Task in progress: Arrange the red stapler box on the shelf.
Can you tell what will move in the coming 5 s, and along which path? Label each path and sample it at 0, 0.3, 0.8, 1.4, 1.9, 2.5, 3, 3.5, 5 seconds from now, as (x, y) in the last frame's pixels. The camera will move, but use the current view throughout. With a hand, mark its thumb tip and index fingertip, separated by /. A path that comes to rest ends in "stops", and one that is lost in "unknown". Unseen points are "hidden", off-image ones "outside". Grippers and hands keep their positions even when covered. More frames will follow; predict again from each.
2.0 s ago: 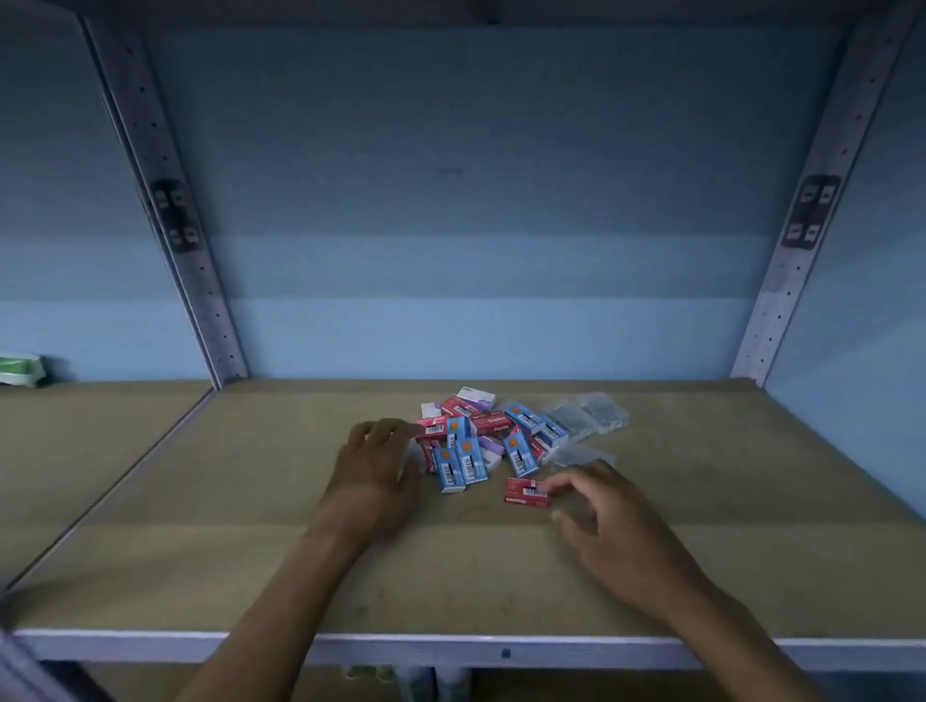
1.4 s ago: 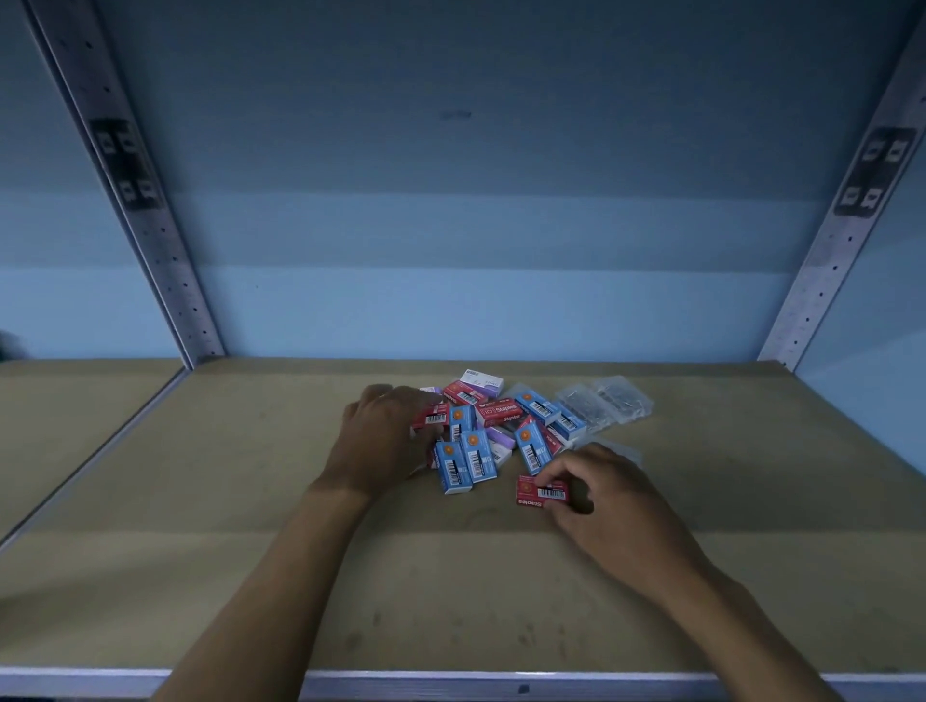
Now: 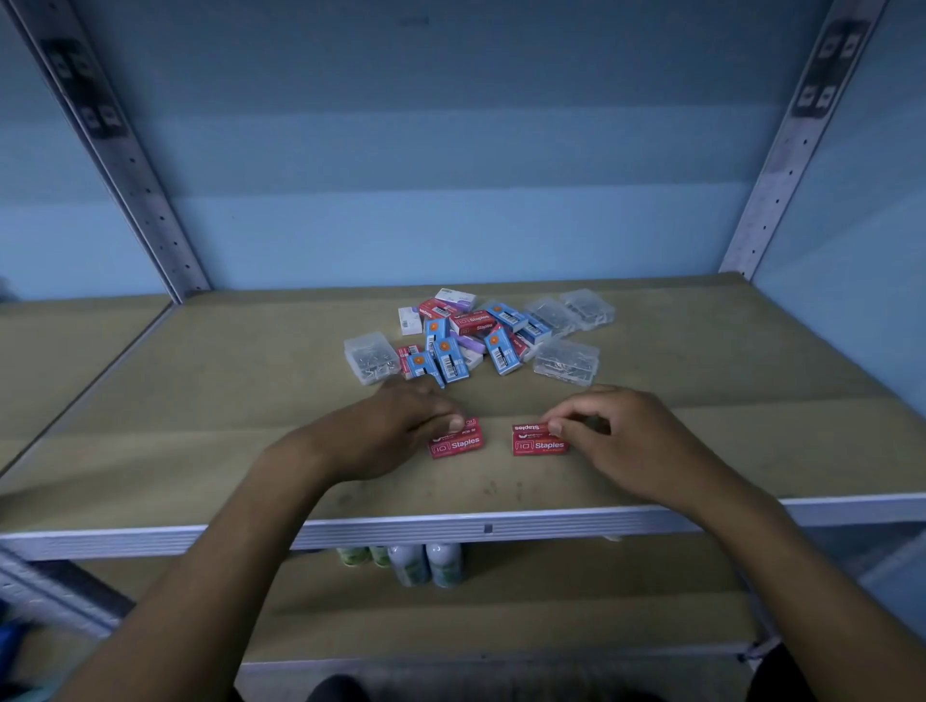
red staples box: (538, 440) (540, 442) (550, 444) (647, 460) (647, 469) stops
red staples box: (456, 439) (456, 438) (467, 439) (561, 460) (572, 466) stops
blue staples box: (424, 368) (424, 368) (424, 368) (424, 368) (424, 368) (424, 368) (418, 370) (423, 371) (421, 432)
blue staples box: (502, 349) (502, 349) (502, 349) (502, 349) (502, 349) (502, 349) (495, 347) (507, 349) (529, 428)
left hand: (464, 413)/(454, 433) (464, 413)/(478, 416) (463, 441)/(458, 434) (566, 468)/(558, 453) (583, 482)/(576, 459) (436, 411)/(424, 354) (430, 392)/(416, 347) (437, 386)/(420, 352) (400, 391)/(404, 395)
right hand: (553, 423)/(541, 427) (556, 416)/(541, 419) (562, 444)/(550, 429) (661, 455)/(650, 441) (659, 470)/(648, 448) (559, 392)/(552, 365) (483, 366)/(491, 311) (499, 358)/(500, 325) (549, 411)/(517, 404)

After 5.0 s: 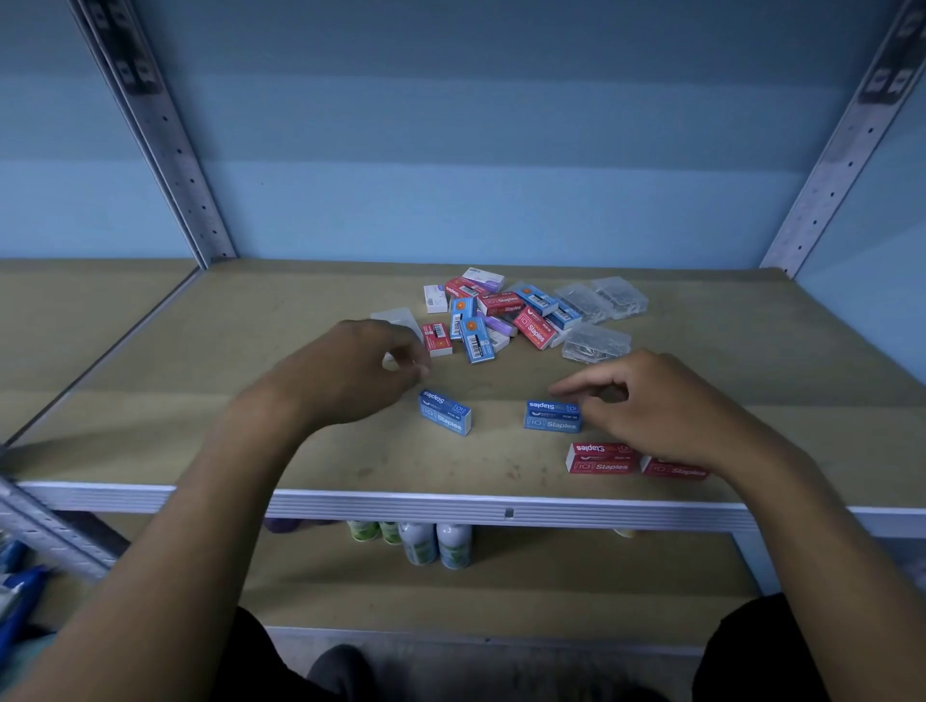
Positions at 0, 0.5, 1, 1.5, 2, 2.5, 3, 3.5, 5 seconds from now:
blue staples box: (446, 411) (446, 411) (541, 376) (696, 412) (708, 449) (696, 450) (706, 448) stops
blue staples box: (554, 415) (552, 417) (654, 402) (834, 443) (881, 466) (869, 470) (854, 465) stops
red staples box: (437, 339) (437, 339) (437, 339) (437, 339) (437, 339) (437, 339) (437, 339) hidden (454, 373)
left hand: (426, 368)/(429, 372) (439, 417)/(449, 391) (553, 377)/(538, 367) (757, 420)/(729, 402) (800, 465)/(777, 442) (793, 470)/(777, 439) (682, 414)/(664, 385) (430, 383)/(419, 351) (475, 376)/(451, 358)
right hand: (579, 398)/(545, 389) (558, 416)/(550, 399) (664, 399)/(649, 381) (841, 440)/(827, 416) (890, 459)/(871, 433) (870, 465)/(852, 440) (821, 419)/(808, 394) (568, 364)/(559, 347) (543, 347)/(547, 335)

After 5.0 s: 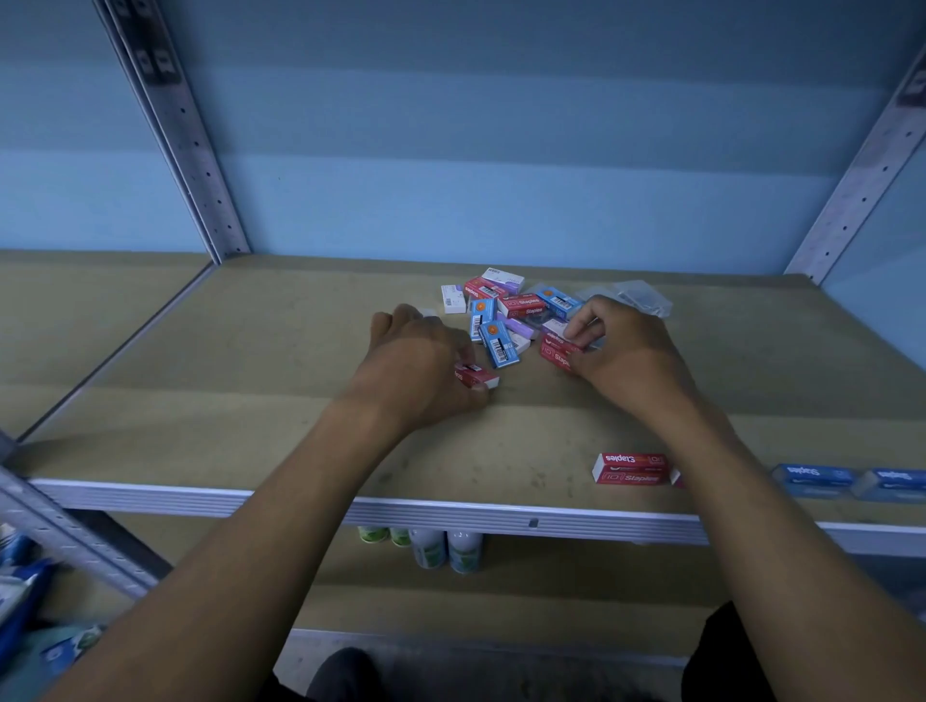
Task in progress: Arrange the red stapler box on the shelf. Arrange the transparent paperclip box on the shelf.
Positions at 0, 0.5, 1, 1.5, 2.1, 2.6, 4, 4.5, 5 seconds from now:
red staples box: (476, 376) (495, 393) (499, 400) (513, 394) (507, 409) (530, 416) (620, 433) stops
red staples box: (560, 350) (593, 406) (601, 413) (600, 412) (602, 414) (612, 411) (693, 440) stops
left hand: (498, 381)/(472, 361) (523, 399)/(506, 396) (477, 378)/(489, 358) (532, 402)/(527, 384) (497, 413)/(487, 396) (528, 411)/(525, 406) (577, 385)/(561, 378) (504, 380)/(464, 323) (473, 375)/(446, 364)
right hand: (567, 352)/(572, 340) (617, 412)/(604, 386) (617, 385)/(611, 380) (607, 403)/(595, 394) (609, 403)/(598, 389) (616, 405)/(608, 394) (694, 396)/(685, 384) (610, 366)/(620, 323) (610, 372)/(610, 336)

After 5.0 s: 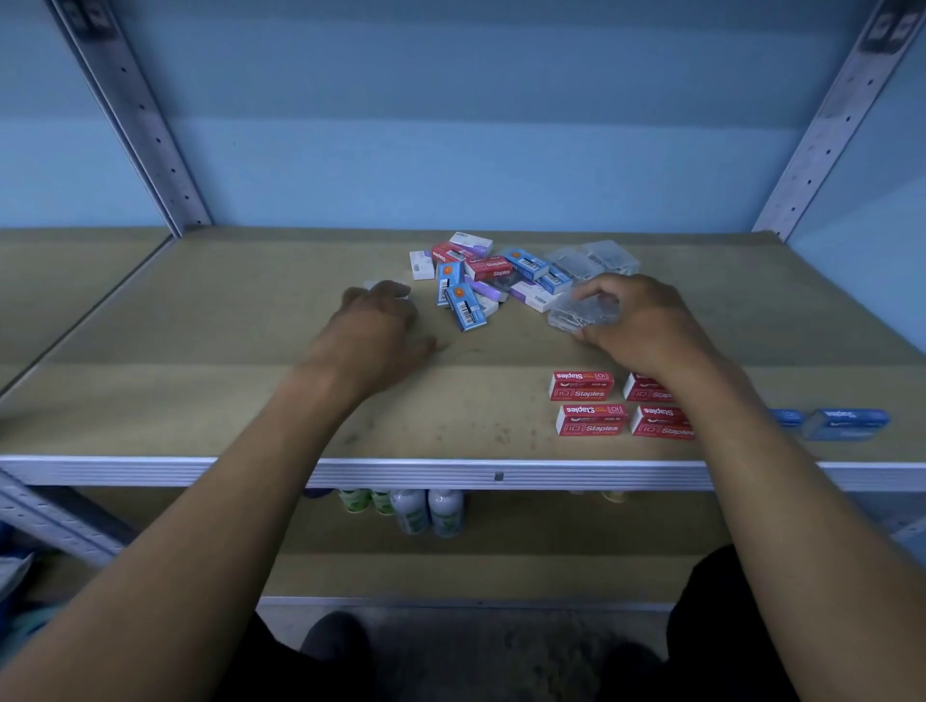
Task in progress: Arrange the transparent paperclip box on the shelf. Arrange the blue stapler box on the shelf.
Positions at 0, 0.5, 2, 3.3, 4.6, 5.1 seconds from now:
transparent paperclip box: (383, 294) (413, 325) (427, 312) (234, 405) (221, 402) (221, 402)
transparent paperclip box: (583, 311) (560, 318) (550, 332) (360, 399) (358, 408) (358, 408)
left hand: (440, 337)/(414, 329) (418, 342)/(424, 331) (439, 336)/(422, 307) (205, 403)/(222, 371) (401, 332)/(403, 298) (439, 329)/(435, 284)
right hand: (576, 330)/(576, 295) (576, 305)/(560, 305) (554, 337)/(549, 307) (368, 412)/(360, 382) (498, 340)/(486, 318) (563, 303)/(554, 280)

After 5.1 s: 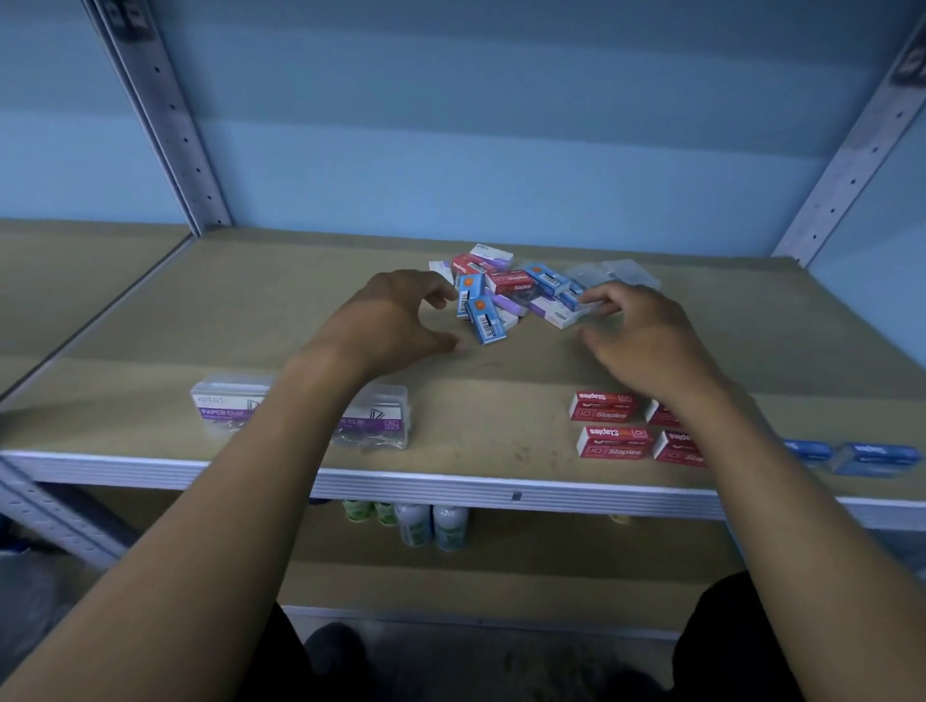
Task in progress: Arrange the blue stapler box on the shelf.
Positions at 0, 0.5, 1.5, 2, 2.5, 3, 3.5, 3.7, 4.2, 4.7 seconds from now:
blue staples box: (486, 320) (488, 319) (469, 337) (478, 349) (465, 357) (472, 378) (479, 375) (525, 344) (681, 354) (764, 397)
blue staples box: (572, 294) (572, 299) (599, 316) (595, 346) (590, 347) (585, 350) (584, 352) (622, 345) (782, 377) (848, 412)
left hand: (460, 342)/(457, 296) (499, 345)/(483, 296) (483, 367)/(482, 327) (488, 380)/(490, 330) (473, 375)/(481, 344) (483, 358)/(479, 355) (482, 371)/(475, 356) (526, 343)/(516, 329) (685, 354)/(666, 337) (765, 393)/(744, 377)
right hand: (585, 321)/(577, 297) (579, 314)/(573, 287) (626, 305)/(609, 306) (624, 322)/(600, 329) (619, 327)/(589, 330) (592, 344)/(582, 333) (591, 346)/(579, 334) (631, 339)/(619, 327) (781, 371)/(773, 357) (843, 403)/(835, 390)

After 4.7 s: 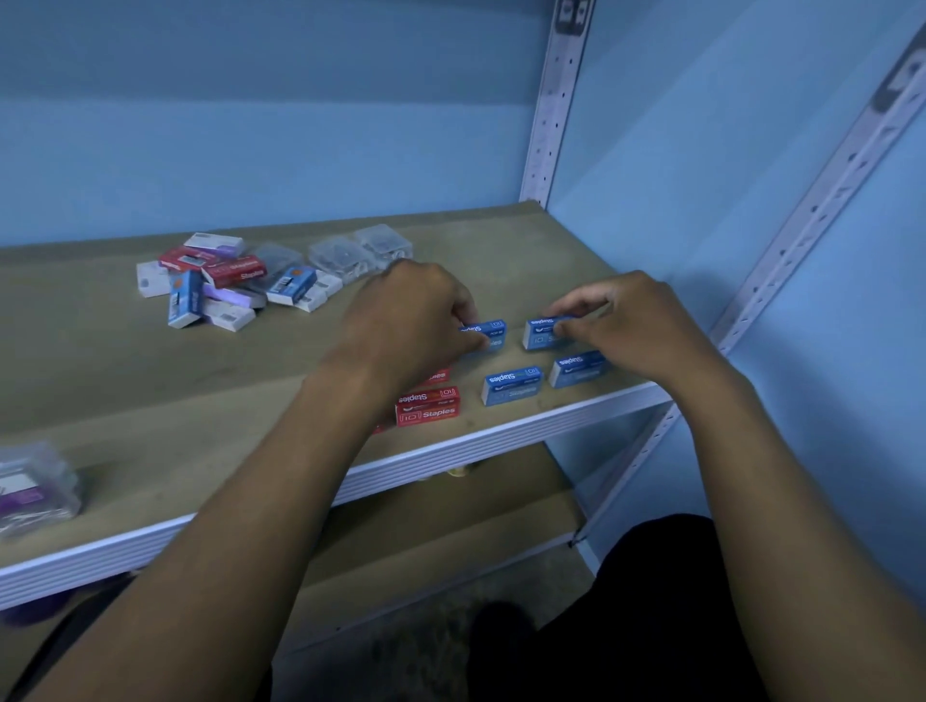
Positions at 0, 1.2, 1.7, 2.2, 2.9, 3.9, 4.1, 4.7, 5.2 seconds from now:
blue staples box: (185, 298) (185, 298) hidden hidden hidden (216, 364) (213, 365) (232, 359) (236, 348)
blue staples box: (292, 284) (292, 284) (292, 284) (291, 290) (301, 303) (313, 337) (314, 337) (312, 338) (321, 322)
left hand: (486, 333)/(472, 321) (356, 290)/(339, 276) (235, 312)/(223, 302) (245, 310)/(204, 292) (202, 348)/(196, 324) (163, 342)/(188, 351) (146, 342)/(181, 335) (224, 369)/(215, 356) (209, 346)/(201, 329)
right hand: (554, 325)/(546, 315) (497, 276)/(487, 284) (337, 288)/(336, 287) (264, 308)/(264, 273) (289, 320)/(271, 303) (322, 297)/(303, 306) (357, 303)/(313, 306) (318, 347)/(299, 325) (319, 334)/(285, 300)

